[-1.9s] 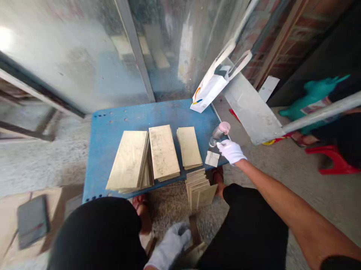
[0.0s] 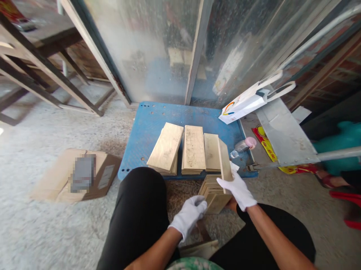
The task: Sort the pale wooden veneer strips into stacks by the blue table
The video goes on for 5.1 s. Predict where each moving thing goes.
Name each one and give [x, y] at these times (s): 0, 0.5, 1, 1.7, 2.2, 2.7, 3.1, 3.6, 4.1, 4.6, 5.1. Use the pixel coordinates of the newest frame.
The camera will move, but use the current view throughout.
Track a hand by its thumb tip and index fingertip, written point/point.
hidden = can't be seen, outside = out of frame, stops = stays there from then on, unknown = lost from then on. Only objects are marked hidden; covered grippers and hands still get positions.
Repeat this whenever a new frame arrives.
small pale wooden veneer strip: [225, 164] [197, 206] [200, 193] [215, 227] [216, 219] [217, 209] [217, 205] [217, 200] stops
left hand: [210, 202]/[206, 199] [197, 200]/[202, 193] [202, 203]/[206, 199] [211, 232]/[220, 224] [205, 235]/[203, 225] [206, 235]/[204, 226] [207, 235]/[204, 227] [206, 233]/[203, 227] [207, 229]/[205, 223] [209, 228]/[206, 221] [210, 225]/[208, 220]
right hand: [219, 179]/[222, 170] [199, 230]/[215, 198] [211, 204]/[229, 181] [233, 230]/[225, 221] [229, 220]/[226, 216] [224, 212]/[223, 210] [223, 199]/[223, 198] [212, 165]/[224, 160] [205, 162]/[222, 154] [205, 161]/[223, 153] [213, 161]/[217, 158]

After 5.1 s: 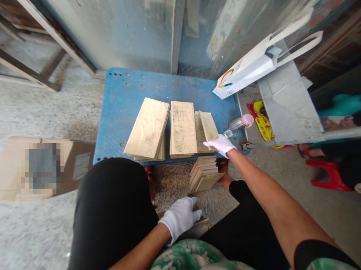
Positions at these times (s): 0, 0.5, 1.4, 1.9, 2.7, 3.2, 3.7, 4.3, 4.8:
small pale wooden veneer strip: [210, 130] [209, 142] [204, 181] [210, 203] [209, 192] [207, 190] [207, 183] stops
small pale wooden veneer strip: [200, 133] [200, 133] [200, 133] [200, 133] [200, 133] [200, 133] [200, 133] [204, 128] [204, 127]
left hand: [201, 212]/[199, 204] [207, 193]/[206, 185] [201, 196]/[202, 186] [205, 208]/[209, 194] [197, 217]/[195, 205] [198, 217]/[196, 205] [198, 217]/[195, 206] [197, 213]/[194, 199] [199, 213]/[195, 199]

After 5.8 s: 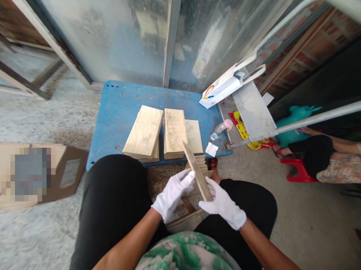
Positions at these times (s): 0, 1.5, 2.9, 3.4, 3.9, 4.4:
small pale wooden veneer strip: [197, 172] [201, 193] [200, 183] stops
small pale wooden veneer strip: [193, 136] [193, 136] [193, 136] [193, 133] [193, 132] [201, 131]
left hand: [196, 175]/[198, 173] [189, 203]/[187, 198] [190, 204]/[188, 199] [189, 200]/[187, 193] [190, 199]/[187, 192] [192, 197]/[190, 192]
right hand: [202, 201]/[203, 177] [213, 193]/[212, 190] [196, 152]/[203, 149] [187, 150]/[202, 140] [186, 149]/[202, 139] [200, 139]/[202, 143]

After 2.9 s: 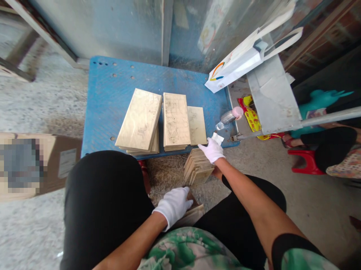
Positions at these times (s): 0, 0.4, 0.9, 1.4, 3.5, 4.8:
small pale wooden veneer strip: [196, 125] [196, 122] [196, 122] [206, 122] [206, 193] [200, 181]
left hand: [191, 202]/[188, 195] [189, 199]/[188, 189] [191, 198]/[188, 188] [194, 195]/[191, 188] [193, 199]/[194, 183] [191, 201]/[190, 193]
right hand: [199, 145]/[207, 140] [189, 141]/[206, 130] [188, 140]/[206, 130] [204, 131]/[206, 135] unknown

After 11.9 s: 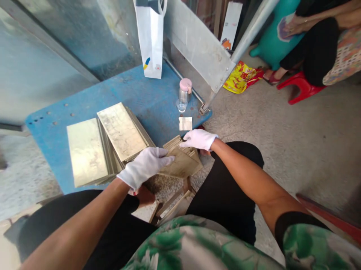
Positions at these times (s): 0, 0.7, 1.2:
small pale wooden veneer strip: [178, 160] [197, 159] hidden
left hand: [178, 161]/[175, 163] [200, 162]/[197, 164] unknown
right hand: [181, 148]/[187, 146] [176, 131]/[183, 134] [178, 128]/[185, 134]

